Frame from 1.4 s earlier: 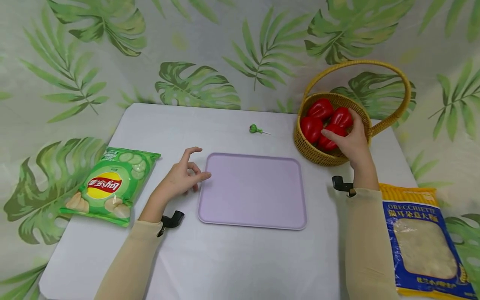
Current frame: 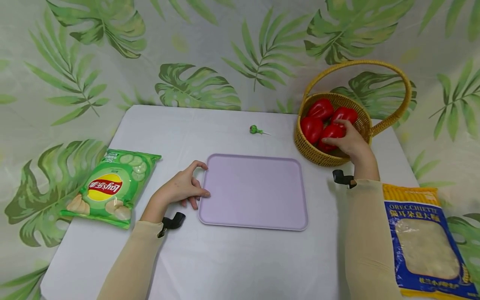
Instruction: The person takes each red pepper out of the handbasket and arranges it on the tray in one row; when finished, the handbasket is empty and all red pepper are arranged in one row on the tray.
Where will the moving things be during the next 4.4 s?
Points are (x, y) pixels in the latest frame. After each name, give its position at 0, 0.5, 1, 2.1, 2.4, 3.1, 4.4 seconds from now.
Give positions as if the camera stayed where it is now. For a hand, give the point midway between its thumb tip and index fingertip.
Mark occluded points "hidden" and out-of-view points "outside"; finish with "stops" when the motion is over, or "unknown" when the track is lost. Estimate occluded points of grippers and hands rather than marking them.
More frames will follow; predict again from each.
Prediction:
red bell pepper: (332, 137) (332, 137) (334, 134) (287, 127) (253, 139) (222, 161) (220, 161)
right hand: (332, 129) (331, 129) (333, 126) (288, 121) (252, 133) (221, 156) (250, 132)

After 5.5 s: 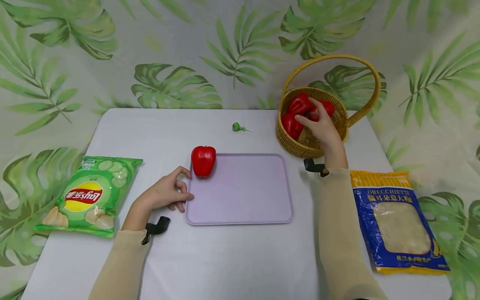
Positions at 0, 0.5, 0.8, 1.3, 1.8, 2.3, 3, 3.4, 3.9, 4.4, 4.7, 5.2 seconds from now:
red bell pepper: (292, 125) (292, 124) (292, 124) (293, 123) (293, 125) (299, 121) (285, 121) (253, 140) (233, 155) (229, 158) stops
right hand: (305, 107) (299, 115) unknown

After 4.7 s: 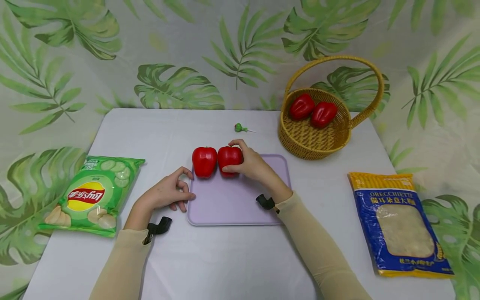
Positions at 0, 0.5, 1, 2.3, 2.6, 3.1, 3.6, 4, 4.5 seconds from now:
right hand: (230, 156) (262, 129) (311, 101) (328, 98) (328, 100) (326, 103) (325, 106) stops

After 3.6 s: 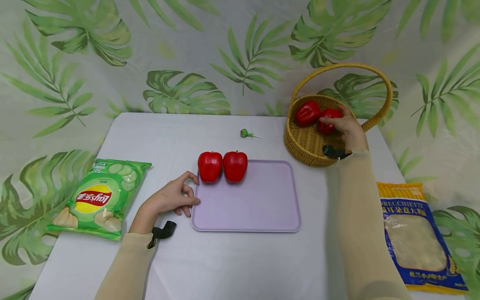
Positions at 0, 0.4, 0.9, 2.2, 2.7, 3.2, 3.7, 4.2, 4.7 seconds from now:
red bell pepper: (329, 121) (328, 121) (328, 121) (333, 108) (313, 118) (289, 136) (267, 159) (261, 164) (259, 166)
right hand: (332, 112) (332, 114) (331, 115) (337, 100) (319, 112) (295, 131) (272, 155) (264, 160) (261, 162)

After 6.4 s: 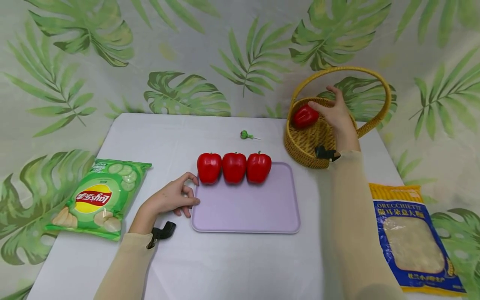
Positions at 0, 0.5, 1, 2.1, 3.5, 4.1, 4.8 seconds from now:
red bell pepper: (305, 116) (305, 116) (304, 116) (306, 115) (314, 106) (311, 115) (286, 158)
right hand: (321, 94) (313, 104) (309, 107) (311, 109) (318, 97) (316, 109) (290, 153)

